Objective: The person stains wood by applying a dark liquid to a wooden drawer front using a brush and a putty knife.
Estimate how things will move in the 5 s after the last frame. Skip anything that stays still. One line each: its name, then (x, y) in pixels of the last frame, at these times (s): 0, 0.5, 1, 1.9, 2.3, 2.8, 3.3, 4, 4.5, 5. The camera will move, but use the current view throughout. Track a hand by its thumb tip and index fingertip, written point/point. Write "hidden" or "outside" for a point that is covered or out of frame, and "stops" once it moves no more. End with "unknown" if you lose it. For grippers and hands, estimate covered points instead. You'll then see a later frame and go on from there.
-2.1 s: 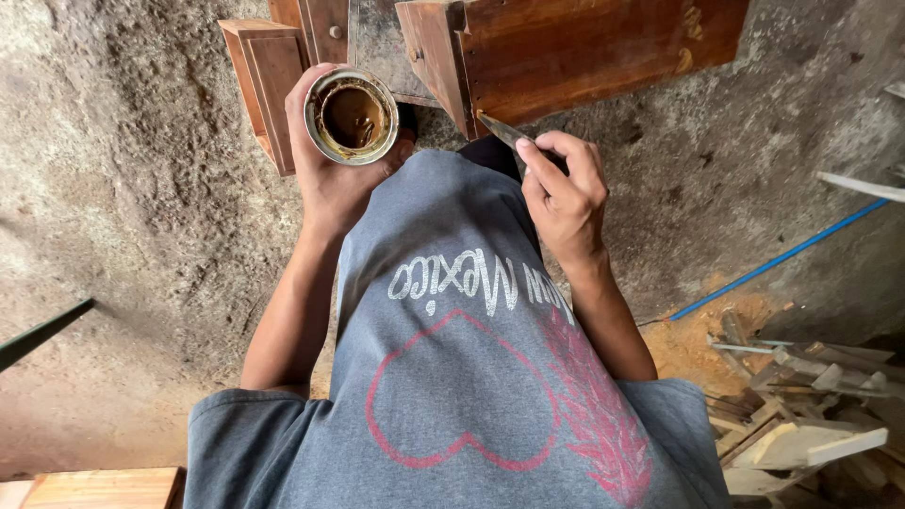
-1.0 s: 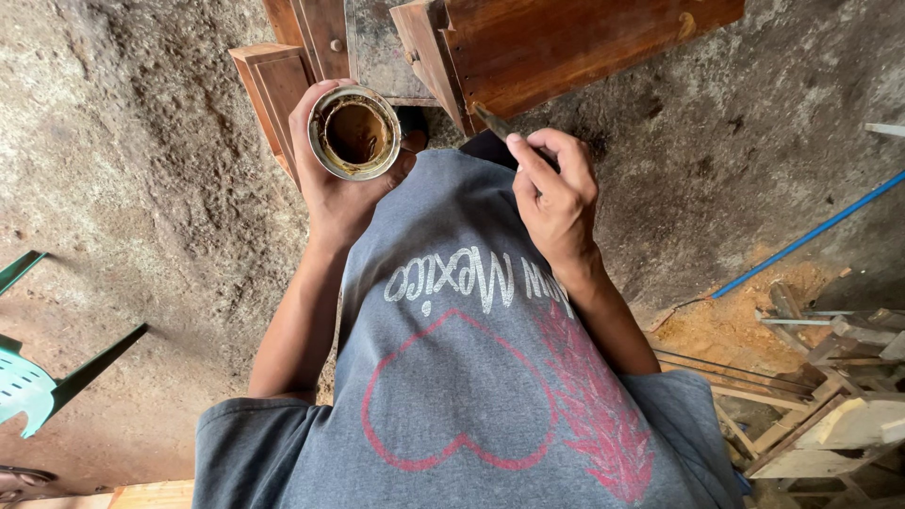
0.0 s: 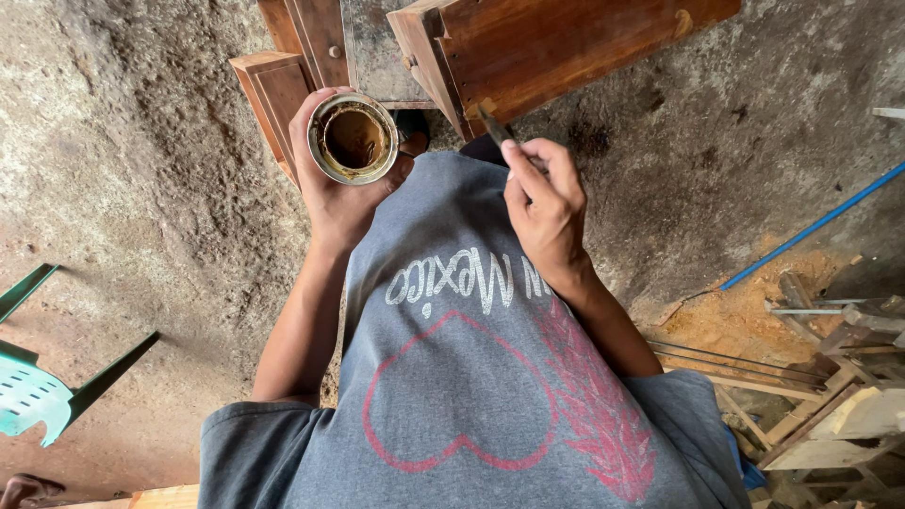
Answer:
open metal can of brown paste: (352, 139) (350, 142) (354, 140) (359, 138) (366, 140) stops
narrow putty knife with dark handle: (502, 134) (512, 125) (524, 127) (546, 145) (539, 119) (533, 113) (524, 118) (519, 118) (533, 106) (533, 99)
left hand: (411, 165)/(328, 99) (410, 167)/(327, 97) (412, 167)/(333, 94) (416, 165)/(338, 99) (419, 167)/(345, 95) stops
right hand: (515, 168)/(509, 140) (533, 158)/(526, 132) (520, 153)/(525, 132) (551, 167)/(562, 139) (556, 151)/(555, 123) (556, 150)/(546, 120) (546, 151)/(537, 121) (533, 150)/(527, 123) (546, 140)/(542, 115) (550, 135)/(546, 106)

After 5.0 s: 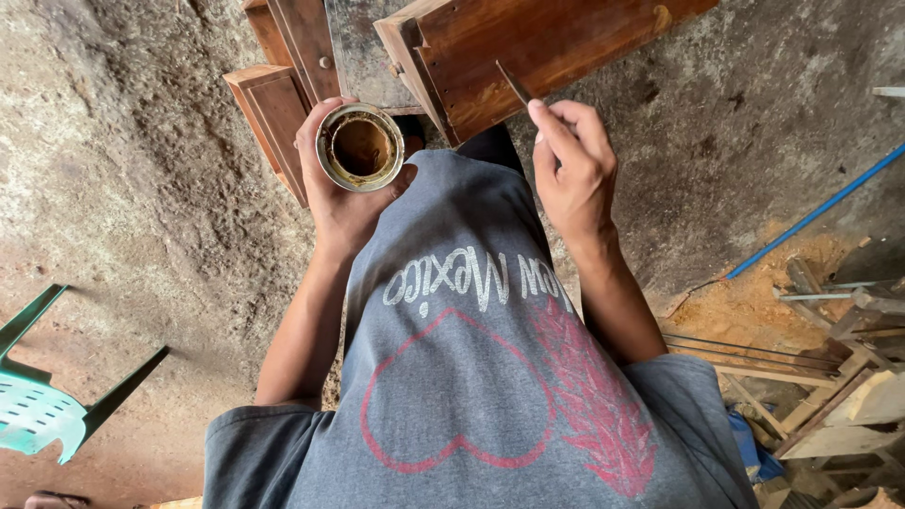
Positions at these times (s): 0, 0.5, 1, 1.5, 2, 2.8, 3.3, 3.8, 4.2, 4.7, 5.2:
open metal can of brown paste: (359, 147) (360, 148) (367, 153) (396, 161) (396, 172) (369, 154) stops
narrow putty knife with dark handle: (525, 96) (523, 97) (514, 101) (470, 176) (419, 192) (502, 116) (500, 114) (511, 115) (497, 115) (494, 121) (487, 117)
left hand: (415, 172)/(336, 103) (415, 172)/(335, 106) (418, 178)/(343, 110) (430, 181)/(367, 119) (429, 192)/(358, 127) (407, 173)/(334, 115) stops
right hand: (543, 132)/(538, 102) (539, 131)/(530, 102) (537, 135)/(527, 108) (507, 203)/(495, 172) (447, 211)/(433, 185) (530, 145)/(511, 124) (527, 142)/(508, 119) (534, 140)/(518, 117) (524, 141)/(505, 119) (524, 147)/(505, 124) (514, 140)/(496, 117)

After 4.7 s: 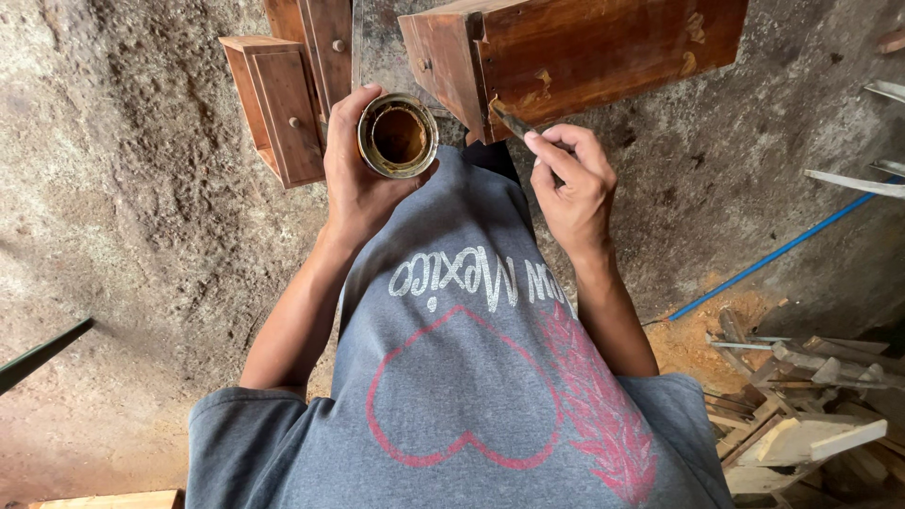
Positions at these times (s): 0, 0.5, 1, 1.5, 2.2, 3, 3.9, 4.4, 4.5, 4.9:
open metal can of brown paste: (397, 136) (398, 137) (398, 138) (391, 140) (394, 139) (405, 137) (401, 137) (402, 142) (394, 140) (378, 136)
narrow putty knife with dark handle: (520, 129) (516, 123) (529, 112) (517, 114) (515, 110) (559, 121) (577, 146) (531, 103) (521, 92) (524, 82)
left hand: (432, 161)/(375, 90) (432, 164)/(375, 91) (431, 164)/(377, 93) (426, 165)/(369, 93) (430, 164)/(373, 91) (439, 169)/(388, 87) (435, 169)/(386, 88) (434, 170)/(382, 93) (429, 169)/(372, 94) (418, 164)/(354, 89)
right hand: (542, 159)/(532, 133) (535, 150)/(526, 125) (549, 140)/(543, 118) (537, 145)/(526, 118) (535, 139)/(523, 114) (544, 156)/(559, 130) (583, 171)/(597, 147) (549, 129)/(546, 106) (544, 118)/(535, 92) (547, 119)/(534, 89)

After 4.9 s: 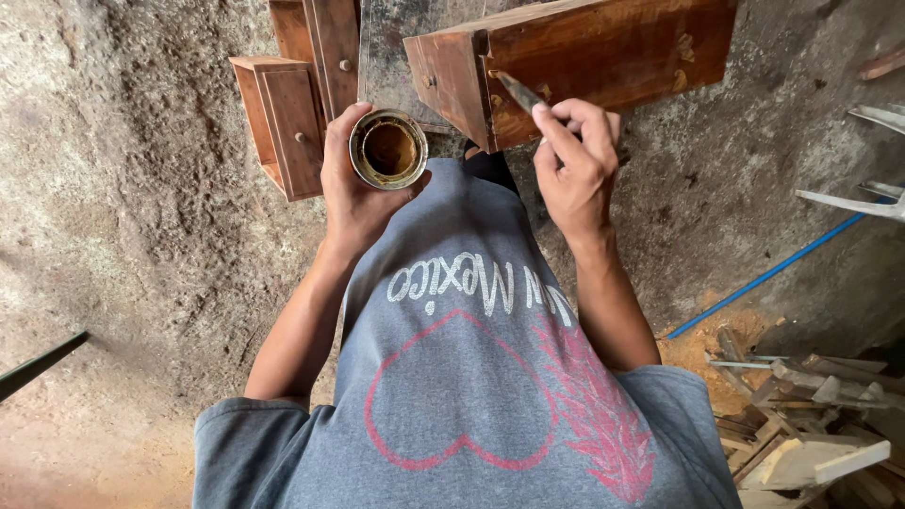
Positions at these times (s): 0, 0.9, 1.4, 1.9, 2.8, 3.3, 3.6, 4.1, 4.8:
open metal can of brown paste: (387, 148) (395, 146) (393, 147) (394, 146) (391, 145) (394, 143) (392, 143) (405, 128) (403, 132)
narrow putty knife with dark handle: (527, 98) (513, 99) (540, 74) (535, 72) (531, 67) (531, 97) (620, 117) (583, 163) (586, 162)
left hand: (425, 176)/(366, 104) (432, 173)/(374, 101) (430, 176)/(374, 101) (432, 175)/(374, 99) (431, 173)/(373, 99) (432, 172)/(376, 98) (433, 175)/(376, 96) (445, 164)/(395, 79) (441, 167)/(392, 83)
right hand: (550, 133)/(537, 104) (537, 132)/(520, 105) (557, 110)/(551, 80) (553, 111)/(541, 78) (545, 109)/(537, 77) (548, 124)/(544, 92) (616, 149)/(626, 128) (588, 197)/(599, 174) (592, 184)/(603, 160)

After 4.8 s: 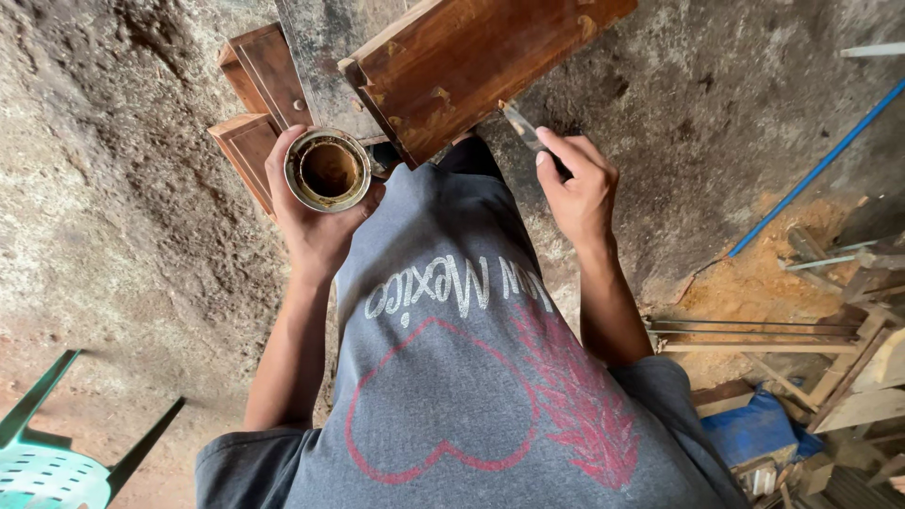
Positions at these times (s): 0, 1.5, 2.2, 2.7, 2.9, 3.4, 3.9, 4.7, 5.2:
open metal can of brown paste: (328, 170) (365, 196) (365, 188) (363, 192) (366, 191) (363, 189) (364, 188) (362, 186) (363, 179)
narrow putty knife with dark handle: (530, 136) (501, 28) (502, 29) (500, 25) (502, 39) (501, 50) (498, 53) (511, 29) outside
left hand: (380, 190)/(300, 129) (421, 187)/(326, 169) (426, 184)/(326, 162) (424, 185)/(327, 166) (424, 184)/(328, 166) (423, 182)/(325, 163) (424, 182)/(324, 162) (422, 181)/(324, 159) (421, 176)/(325, 152)
right hand: (545, 155)/(546, 128) (533, 45)/(513, 26) (538, 50)/(516, 30) (535, 43)/(515, 26) (538, 54)/(518, 37) (537, 71)/(514, 53) (534, 70)/(513, 52) (546, 54)/(527, 32) (585, 23)/outside

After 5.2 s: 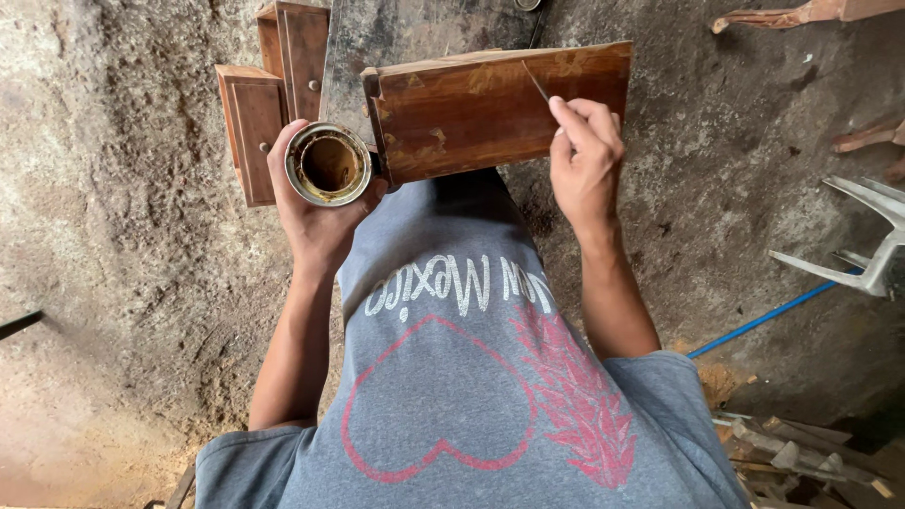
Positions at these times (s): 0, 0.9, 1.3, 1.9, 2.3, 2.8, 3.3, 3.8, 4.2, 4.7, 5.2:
open metal can of brown paste: (328, 164) (334, 171) (385, 183) (406, 185) (444, 183) (478, 190) (478, 181) (475, 175) stops
narrow putty knife with dark handle: (544, 95) (633, 92) (619, 76) (572, 124) (572, 140) (580, 150) (598, 187) (593, 169) stops
left hand: (383, 185)/(303, 124) (396, 189)/(313, 134) (437, 197)/(361, 151) (461, 199)/(383, 148) (486, 212)/(434, 136) (499, 228)/(478, 145) (500, 221)/(480, 137) (501, 215)/(477, 131) (502, 211)/(476, 127) stops
right hand: (563, 126)/(556, 98) (632, 126)/(633, 110) (626, 100)/(635, 79) (582, 139)/(589, 123) (590, 161)/(594, 137) (571, 180)/(583, 160) (602, 217)/(612, 200) (600, 195)/(606, 176) (597, 198)/(600, 177) stops

